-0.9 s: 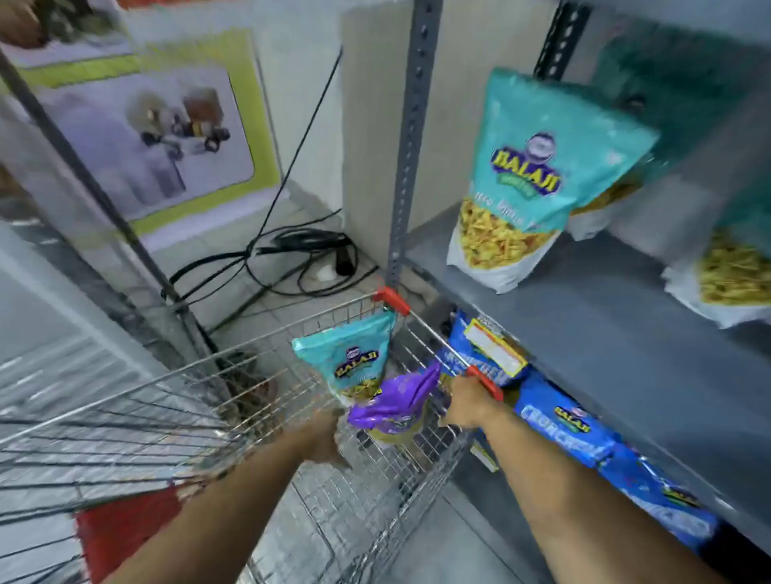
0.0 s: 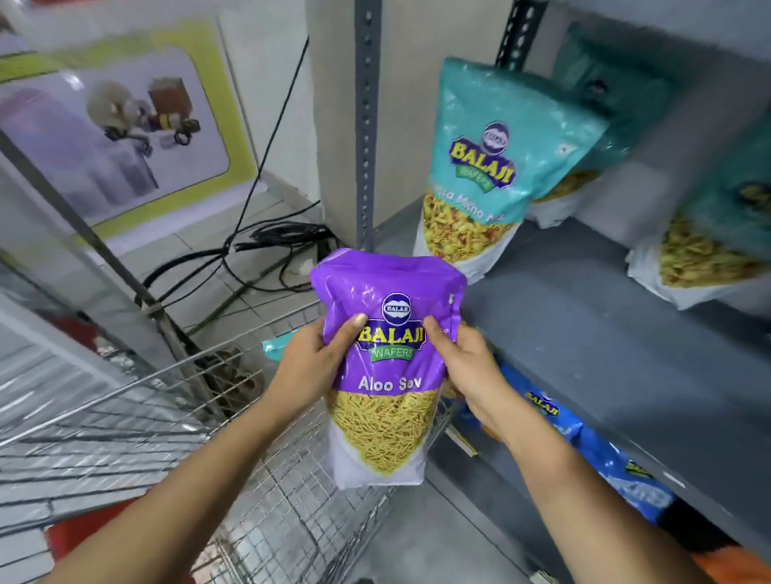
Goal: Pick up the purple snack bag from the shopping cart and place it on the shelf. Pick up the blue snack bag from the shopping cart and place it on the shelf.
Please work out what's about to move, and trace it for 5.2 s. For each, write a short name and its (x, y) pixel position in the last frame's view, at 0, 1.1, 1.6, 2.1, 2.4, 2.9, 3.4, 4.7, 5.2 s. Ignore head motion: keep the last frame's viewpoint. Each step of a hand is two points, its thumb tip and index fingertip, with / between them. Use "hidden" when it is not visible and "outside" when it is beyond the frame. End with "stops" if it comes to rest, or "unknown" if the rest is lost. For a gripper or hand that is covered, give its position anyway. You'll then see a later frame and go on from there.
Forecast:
purple Balaji Aloo Sev bag: (385, 367) outside outside stops
teal Balaji Khatta Mitha bag: (279, 347) (279, 347) (279, 347) (319, 351) (318, 352) (334, 353) outside (705, 270) (702, 277)
teal Balaji Khatta Mitha bag: (488, 171) (488, 171) (488, 171) (488, 171) (488, 171) (488, 171) (488, 171) (462, 184) (458, 186)
left hand: (362, 315)/(360, 341) outside (472, 344)/(471, 343) (316, 381)/(296, 365) (308, 354)/(307, 356) (330, 299)/(324, 318) (645, 231)/(606, 226) (483, 274)/(417, 220) (488, 276)/(417, 221)
right hand: (426, 319)/(411, 322) outside (582, 354)/(579, 362) (339, 353)/(356, 338) (342, 340)/(343, 341) (385, 293)/(379, 292) (761, 254)/(720, 270) (595, 351)/(647, 322) (593, 357)/(652, 324)

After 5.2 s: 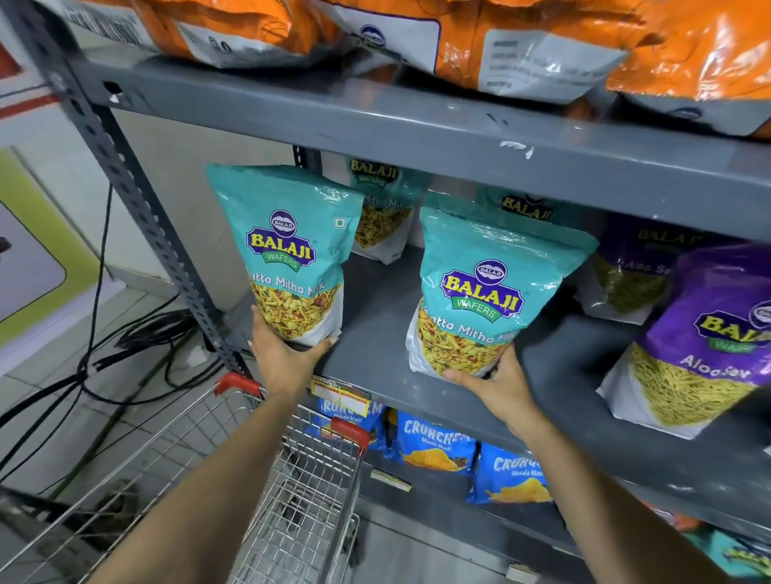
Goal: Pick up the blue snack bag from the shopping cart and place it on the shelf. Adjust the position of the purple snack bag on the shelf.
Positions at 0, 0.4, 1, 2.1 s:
purple Balaji Aloo Sev bag: (699, 347) (699, 347) (699, 347) (678, 350)
left hand: (338, 334)/(256, 303) (326, 348)/(262, 324) (653, 440)/(600, 371) (674, 439)/(626, 378)
right hand: (443, 377)/(480, 329) (446, 380)/(487, 324) outside outside

